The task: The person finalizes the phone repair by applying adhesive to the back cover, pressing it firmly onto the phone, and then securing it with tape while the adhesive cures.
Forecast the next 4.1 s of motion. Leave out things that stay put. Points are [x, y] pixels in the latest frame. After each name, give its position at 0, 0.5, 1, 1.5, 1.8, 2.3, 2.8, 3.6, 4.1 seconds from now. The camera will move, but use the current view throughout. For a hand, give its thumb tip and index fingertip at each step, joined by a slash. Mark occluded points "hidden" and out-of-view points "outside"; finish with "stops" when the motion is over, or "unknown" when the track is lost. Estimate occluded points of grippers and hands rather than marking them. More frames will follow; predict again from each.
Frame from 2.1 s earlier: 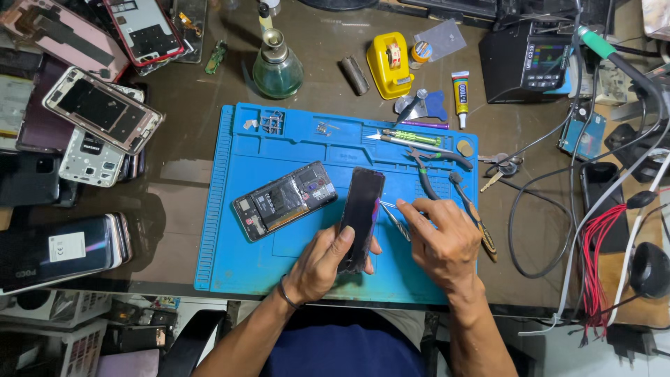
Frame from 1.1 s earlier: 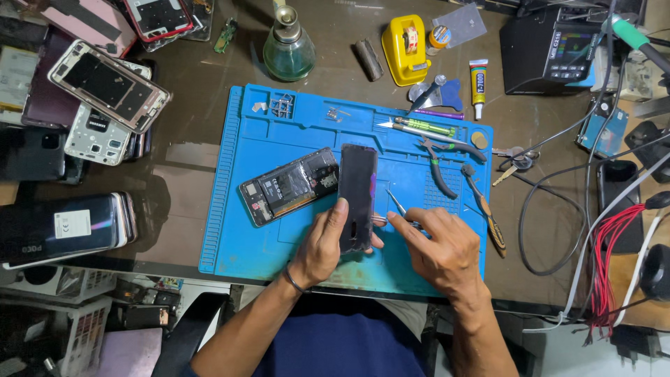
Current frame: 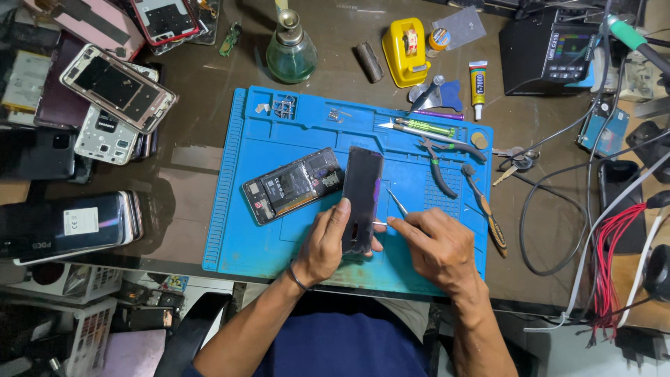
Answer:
purple phone back cover: [360, 200] [362, 200] [360, 198] [356, 195] [355, 192] [356, 200] [343, 203] [451, 248] [445, 251]
opened phone with exposed battery: [293, 186] [293, 186] [293, 186] [293, 186] [293, 186] [293, 186] [293, 186] [296, 188] [307, 196]
flat metal scalpel: [389, 224] [394, 227] [398, 227] [400, 224] [446, 201] [469, 220] stops
pointed metal tweezers: [403, 209] [403, 209] [403, 209] [403, 209] [403, 209] [403, 222] [423, 189] stops
left hand: [350, 200]/[381, 232] [350, 201]/[379, 235] [351, 202]/[375, 239] [348, 201]/[374, 225] [348, 194]/[376, 207] [316, 190]/[383, 213] [341, 217]/[349, 197] [301, 224]/[276, 165] [303, 225]/[284, 168]
right hand: [408, 226]/[391, 224] [403, 229]/[394, 227] [402, 227]/[395, 218] [407, 226]/[397, 218] [439, 202]/[434, 193] [403, 229]/[421, 227] [434, 199]/[439, 196] [492, 249]/[448, 222] [487, 252]/[432, 222]

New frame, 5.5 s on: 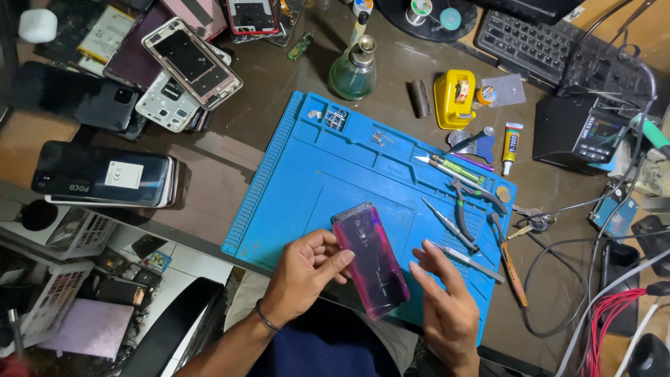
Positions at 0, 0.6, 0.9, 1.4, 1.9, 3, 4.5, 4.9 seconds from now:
purple phone back cover: [371, 260] [367, 242] [368, 245] [368, 245] [373, 245] [374, 233] [336, 180] [335, 177]
opened phone with exposed battery: [371, 262] [366, 244] [368, 246] [368, 247] [373, 247] [374, 235] stops
yellow and silver glue tube: [511, 143] [511, 143] [511, 143] [511, 143] [511, 143] [511, 143] [520, 144] [525, 136]
left hand: [352, 255]/[349, 252] [324, 226]/[329, 216] [336, 237]/[344, 220] [340, 237]/[345, 218] [335, 243]/[340, 225] [346, 238]/[353, 208] [289, 194]/[314, 188] [306, 204]/[318, 191]
right hand: [428, 284]/[411, 265] [362, 272]/[363, 246] [352, 276]/[360, 248] [347, 292]/[361, 249] [376, 278]/[390, 234] [399, 258]/[405, 231] [515, 158]/[526, 144] [519, 146]/[542, 116]

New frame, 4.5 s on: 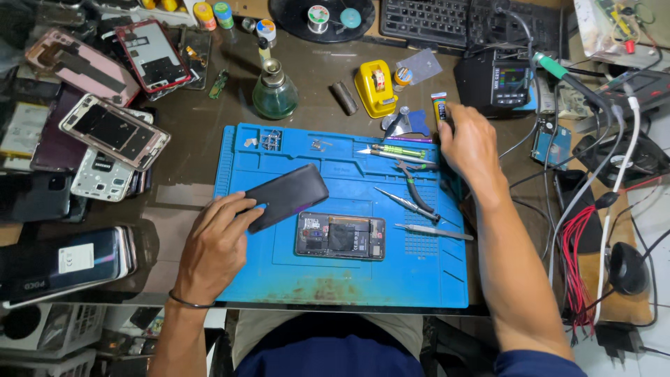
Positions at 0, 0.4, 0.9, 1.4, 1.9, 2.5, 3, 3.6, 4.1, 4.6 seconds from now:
yellow and silver glue tube: [441, 111] [443, 102] [392, 251] [373, 271] [355, 272] [374, 240] [319, 274] [309, 271] stops
small white glue cap: hidden [445, 134] [360, 268] [343, 275] [324, 284] [249, 260] [247, 246] stops
left hand: [238, 225]/[260, 212] [258, 229]/[265, 214] [346, 275]/[335, 248] [323, 272]/[324, 270] [325, 284]/[316, 280] [236, 254]/[250, 287] [245, 248]/[249, 251] stops
right hand: [441, 125]/[447, 109] [442, 112]/[453, 80] [394, 261]/[400, 239] [378, 281]/[384, 265] [361, 282]/[362, 262] [383, 248]/[389, 225] [318, 280]/[317, 273] [312, 275]/[307, 267] stops

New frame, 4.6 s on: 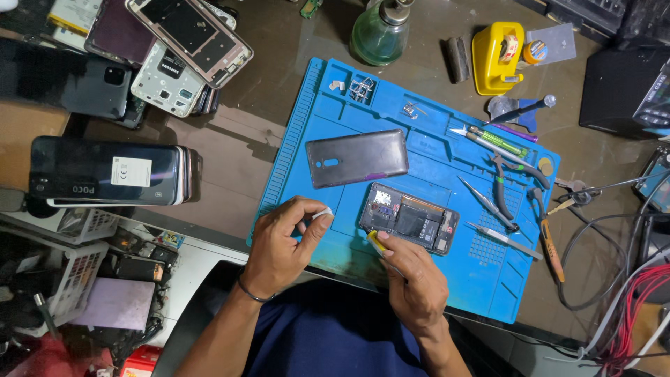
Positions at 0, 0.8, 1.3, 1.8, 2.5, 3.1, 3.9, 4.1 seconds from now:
yellow and silver glue tube: [393, 260] [411, 270] [428, 277] [431, 278] [441, 283] [478, 291] stops
right hand: [385, 258]/[386, 255] [401, 272]/[409, 268] [419, 277]/[429, 273] [422, 277]/[431, 274] [430, 282]/[441, 278] [467, 291]/[482, 291] stops

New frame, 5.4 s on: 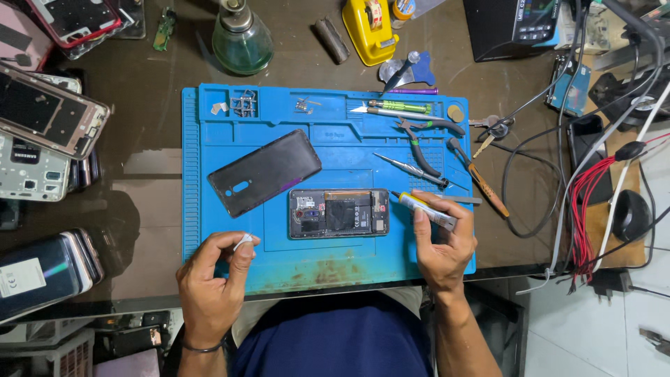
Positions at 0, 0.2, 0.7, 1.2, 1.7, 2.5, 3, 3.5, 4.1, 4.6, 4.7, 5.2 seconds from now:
yellow and silver glue tube: [427, 210] [425, 210] [423, 209] [423, 211] [423, 213] [386, 203] [370, 202] [369, 202] [370, 201] [371, 202] stops
right hand: [419, 212]/[433, 205] [416, 210]/[430, 203] [415, 210]/[428, 205] [414, 212]/[427, 207] [416, 213]/[427, 209] [380, 208]/[390, 199] [366, 209]/[373, 199] [365, 209]/[371, 199] [367, 208]/[373, 201] [369, 206]/[372, 202] [370, 206]/[373, 202] [373, 205]/[379, 198]

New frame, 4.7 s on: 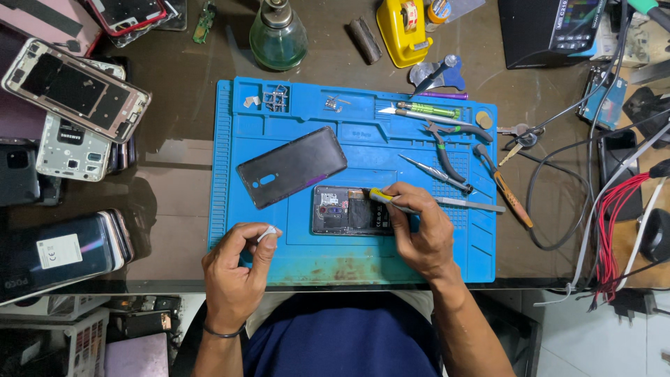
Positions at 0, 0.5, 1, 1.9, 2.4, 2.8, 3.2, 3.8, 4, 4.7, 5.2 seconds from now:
yellow and silver glue tube: [395, 203] [400, 202] [350, 198] [348, 198] [348, 198] [347, 199] [363, 199] [367, 256] [368, 262] [418, 289] [391, 290]
small white glue cap: [268, 231] [269, 231] [263, 232] [262, 232] [261, 233] [262, 233] [261, 232] [287, 253] [297, 261] [349, 274] [336, 278]
left hand: [270, 236]/[274, 233] [270, 237]/[272, 233] [268, 237]/[266, 236] [265, 237]/[265, 238] [264, 238]/[266, 237] [265, 238]/[267, 236] [265, 238]/[267, 237] [294, 259]/[292, 249] [304, 266]/[302, 253] [356, 281]/[357, 267] [344, 281]/[344, 278]
right hand: [393, 207]/[397, 203] [396, 206]/[404, 200] [347, 206]/[351, 193] [344, 206]/[348, 197] [343, 205]/[347, 196] [343, 205]/[346, 198] [360, 205]/[369, 191] [366, 265]/[378, 253] [367, 272]/[379, 261] [406, 295]/[400, 269] [373, 295]/[374, 271]

